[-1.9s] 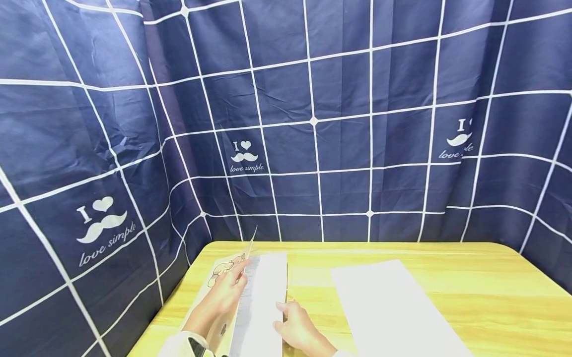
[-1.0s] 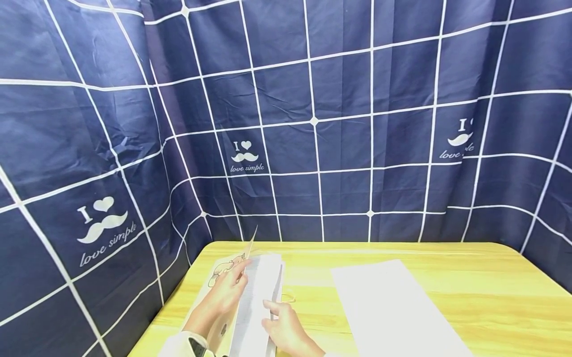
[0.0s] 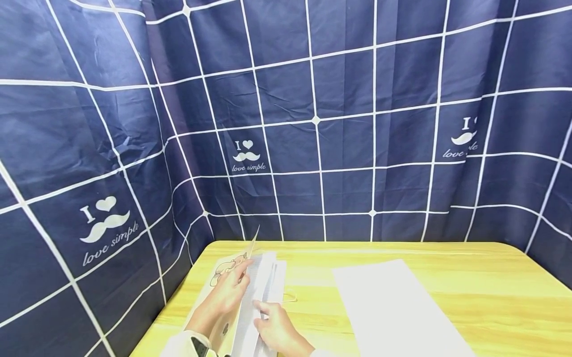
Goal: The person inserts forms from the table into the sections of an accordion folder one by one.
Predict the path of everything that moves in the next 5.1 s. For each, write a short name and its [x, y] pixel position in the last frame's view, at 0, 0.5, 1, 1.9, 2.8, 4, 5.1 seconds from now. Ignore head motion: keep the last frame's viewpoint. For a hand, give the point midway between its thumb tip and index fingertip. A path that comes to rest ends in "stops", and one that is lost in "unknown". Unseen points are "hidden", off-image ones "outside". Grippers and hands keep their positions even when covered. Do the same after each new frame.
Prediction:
white paper form: [396, 309] [396, 309] [396, 309] [396, 309] [396, 309] [395, 311] [379, 313]
right hand: [261, 315] [258, 316] [268, 314] [329, 306] [417, 297] [444, 310] [430, 314]

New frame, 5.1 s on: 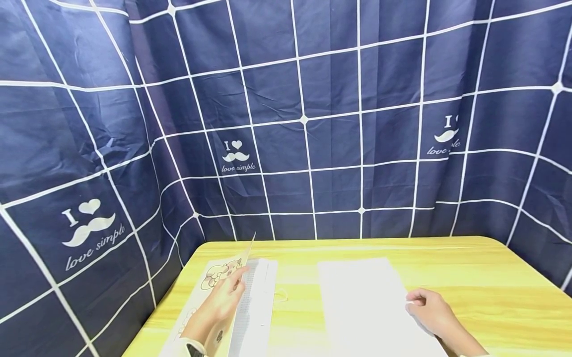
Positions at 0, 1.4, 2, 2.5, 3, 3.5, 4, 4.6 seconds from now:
white paper form: [368, 307] [338, 301] [322, 298] [304, 299] [292, 300] [286, 300] [281, 300] [276, 301]
right hand: [417, 306] [382, 293] [369, 292] [354, 293] [338, 294] [327, 296] [319, 298] [310, 298]

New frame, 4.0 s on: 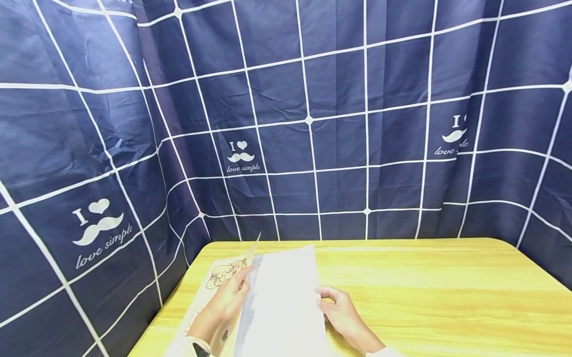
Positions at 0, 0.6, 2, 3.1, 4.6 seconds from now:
white paper form: [286, 300] [281, 301] [271, 301] [260, 301] [256, 303]
right hand: [324, 298] [315, 299] [294, 302] [276, 303] [269, 305]

